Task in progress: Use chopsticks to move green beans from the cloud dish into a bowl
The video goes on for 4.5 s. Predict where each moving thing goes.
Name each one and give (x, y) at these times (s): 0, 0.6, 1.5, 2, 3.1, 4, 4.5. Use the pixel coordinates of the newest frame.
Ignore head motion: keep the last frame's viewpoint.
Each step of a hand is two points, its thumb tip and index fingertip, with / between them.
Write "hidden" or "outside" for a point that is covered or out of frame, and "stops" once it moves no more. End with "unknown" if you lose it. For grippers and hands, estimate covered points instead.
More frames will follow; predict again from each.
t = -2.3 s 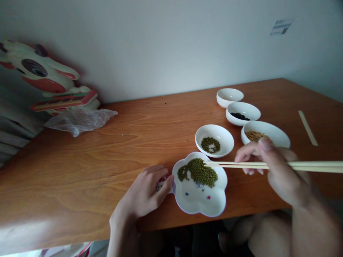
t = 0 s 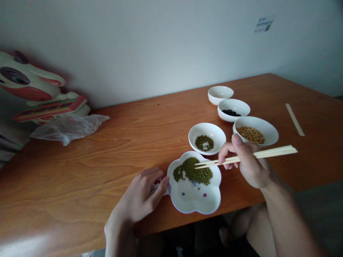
pair of wooden chopsticks: (244, 158) (260, 155) (258, 153) (248, 161) (243, 161) (241, 144) (236, 141)
left hand: (169, 180)/(163, 190) (169, 181)/(162, 191) (169, 181)/(161, 191) (169, 180)/(162, 191) (169, 180)/(162, 190) (170, 174)/(165, 185) (175, 165)/(167, 181)
right hand: (233, 138)/(222, 167) (259, 127)/(232, 160) (242, 135)/(229, 156) (236, 142)/(223, 171) (225, 144)/(215, 166) (225, 133)/(225, 149) (223, 144)/(217, 149)

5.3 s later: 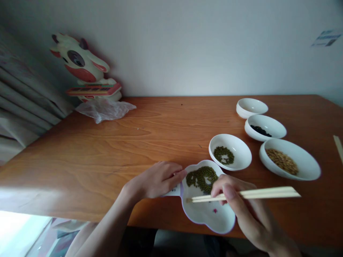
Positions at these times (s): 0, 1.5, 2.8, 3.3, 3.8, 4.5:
pair of wooden chopsticks: (241, 196) (248, 206) (287, 187) (290, 210) (276, 203) (273, 203)
left hand: (188, 172)/(180, 185) (187, 173)/(180, 185) (188, 174)/(180, 186) (188, 173)/(185, 181) (188, 173)/(180, 185) (188, 174)/(181, 185)
right hand: (222, 188)/(216, 203) (263, 194)/(231, 209) outside/(277, 180) (293, 183)/(263, 218) (272, 181)/(248, 205) (256, 180)/(241, 206)

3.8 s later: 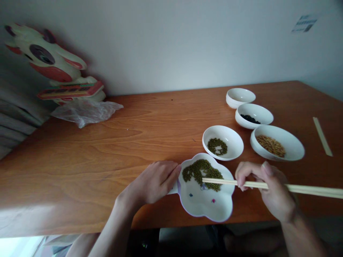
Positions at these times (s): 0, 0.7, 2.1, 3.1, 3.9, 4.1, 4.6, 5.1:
pair of wooden chopsticks: (268, 186) (266, 187) (263, 181) (265, 183) (259, 182) (261, 183) (262, 184) (264, 186)
right hand: (263, 166)/(242, 191) (249, 167)/(236, 193) (267, 162)/(233, 178) (274, 161)/(233, 180) (258, 160)/(228, 179) (261, 160)/(228, 179) (265, 164)/(229, 182) (267, 166)/(230, 183)

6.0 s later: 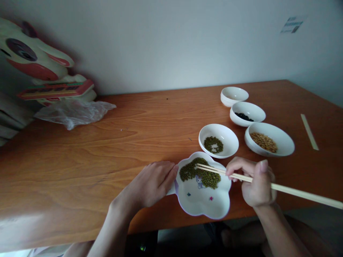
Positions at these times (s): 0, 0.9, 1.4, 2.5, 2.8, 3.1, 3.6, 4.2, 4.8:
pair of wooden chopsticks: (265, 184) (263, 182) (257, 182) (257, 179) (272, 178) (287, 173) (262, 182) (254, 183) (258, 182)
right hand: (261, 163)/(229, 180) (263, 162)/(230, 181) (256, 163)/(225, 181) (259, 159)/(226, 178) (316, 163)/(251, 176) outside/(261, 160) (271, 162)/(231, 184) (260, 164)/(226, 183) (270, 163)/(231, 183)

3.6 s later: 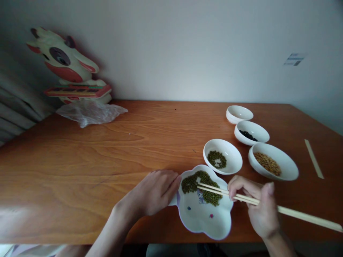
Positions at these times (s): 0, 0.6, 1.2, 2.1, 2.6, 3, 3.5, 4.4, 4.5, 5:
pair of wooden chopsticks: (265, 205) (258, 205) (262, 204) (281, 192) (270, 207) (264, 205) (271, 205) (266, 205) (263, 204) (262, 204)
right hand: (275, 185)/(234, 203) (264, 186)/(229, 201) (274, 186)/(233, 201) outside/(283, 197) (291, 189)/(239, 202) (265, 184)/(230, 198) (294, 189)/(239, 198) (266, 182)/(233, 202) (263, 182)/(230, 202) (264, 183)/(229, 201)

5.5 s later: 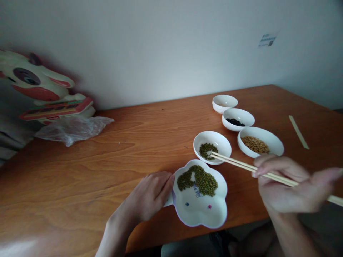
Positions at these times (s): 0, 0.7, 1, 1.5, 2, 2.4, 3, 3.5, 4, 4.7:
pair of wooden chopsticks: (274, 177) (254, 185) (252, 183) (262, 183) (275, 174) (256, 184) (255, 183) (260, 186) (256, 183) (281, 172)
right hand: outside/(263, 176) (249, 162)/(223, 185) (248, 162)/(222, 183) (291, 164)/(238, 180) (333, 165)/(257, 169) (253, 162)/(225, 184) (249, 159)/(225, 183) (256, 163)/(227, 185) (253, 162)/(225, 185) (341, 157)/(265, 168)

